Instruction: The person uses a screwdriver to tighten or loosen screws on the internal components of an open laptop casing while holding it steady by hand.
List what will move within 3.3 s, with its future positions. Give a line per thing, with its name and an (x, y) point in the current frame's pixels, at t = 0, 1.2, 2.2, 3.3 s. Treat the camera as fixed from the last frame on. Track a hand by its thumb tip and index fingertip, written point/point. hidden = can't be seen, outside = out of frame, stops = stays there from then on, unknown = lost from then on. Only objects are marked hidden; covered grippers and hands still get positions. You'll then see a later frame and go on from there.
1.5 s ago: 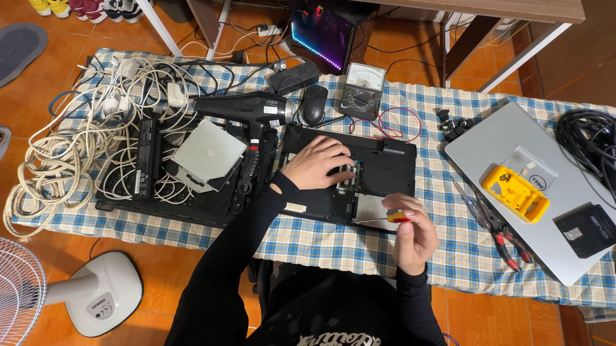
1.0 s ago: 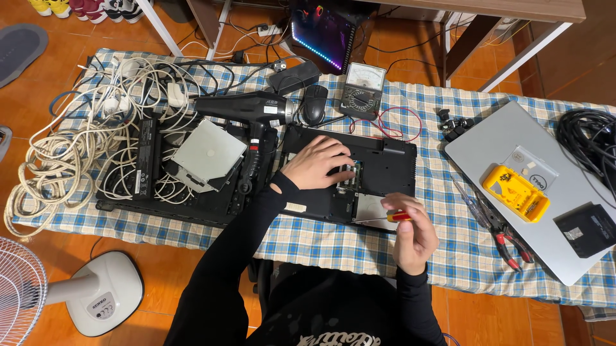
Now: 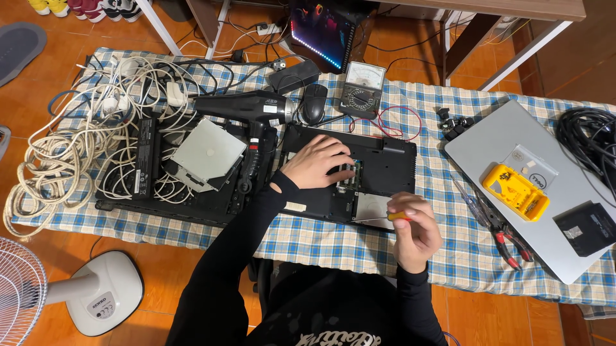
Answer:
red and yellow screwdriver: (392, 216) (392, 215) (391, 215) (383, 201)
right hand: (397, 220)/(404, 207) (401, 219)/(408, 204) (396, 216)/(405, 202) (382, 207)/(388, 184)

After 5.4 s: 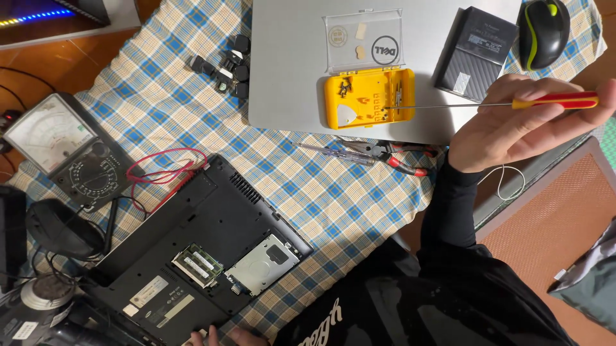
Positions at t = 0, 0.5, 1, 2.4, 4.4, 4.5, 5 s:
red and yellow screwdriver: (518, 104) (528, 94) (472, 90) (459, 71) hidden hidden hidden
right hand: (556, 105)/(613, 95) (561, 100)/(601, 89) (519, 102)/(509, 102) (489, 73)/(462, 79) unknown

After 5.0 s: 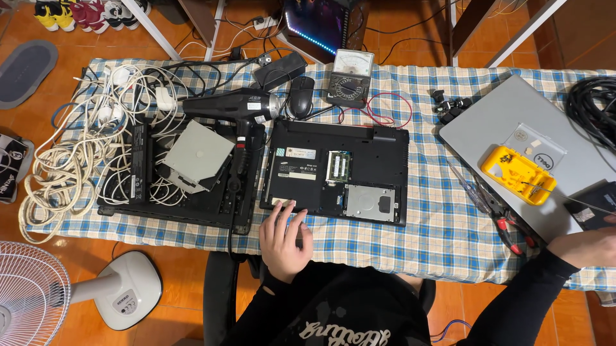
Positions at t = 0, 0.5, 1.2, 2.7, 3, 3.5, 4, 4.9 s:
red and yellow screwdriver: hidden (600, 213) (568, 216) (469, 141) (463, 144) (456, 144) (451, 147) (445, 149)
left hand: (300, 225)/(304, 213) (302, 226)/(304, 213) (308, 219)/(277, 190) (361, 156)/(359, 126) (363, 155)/(360, 133) (360, 144)/(355, 132) (361, 148)/(356, 130) (362, 173)/(360, 119)

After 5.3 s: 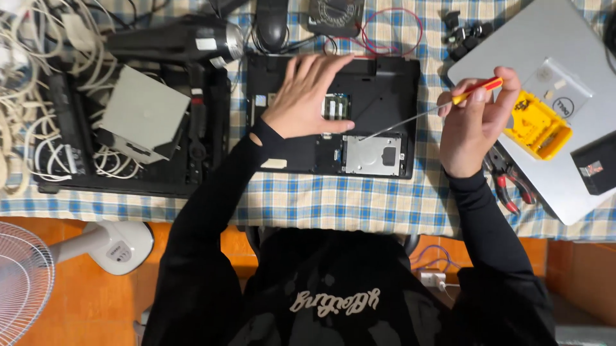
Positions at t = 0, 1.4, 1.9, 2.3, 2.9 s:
red and yellow screwdriver: (455, 100) (439, 102) stops
right hand: (479, 91)/(492, 78) (458, 98)/(475, 82) stops

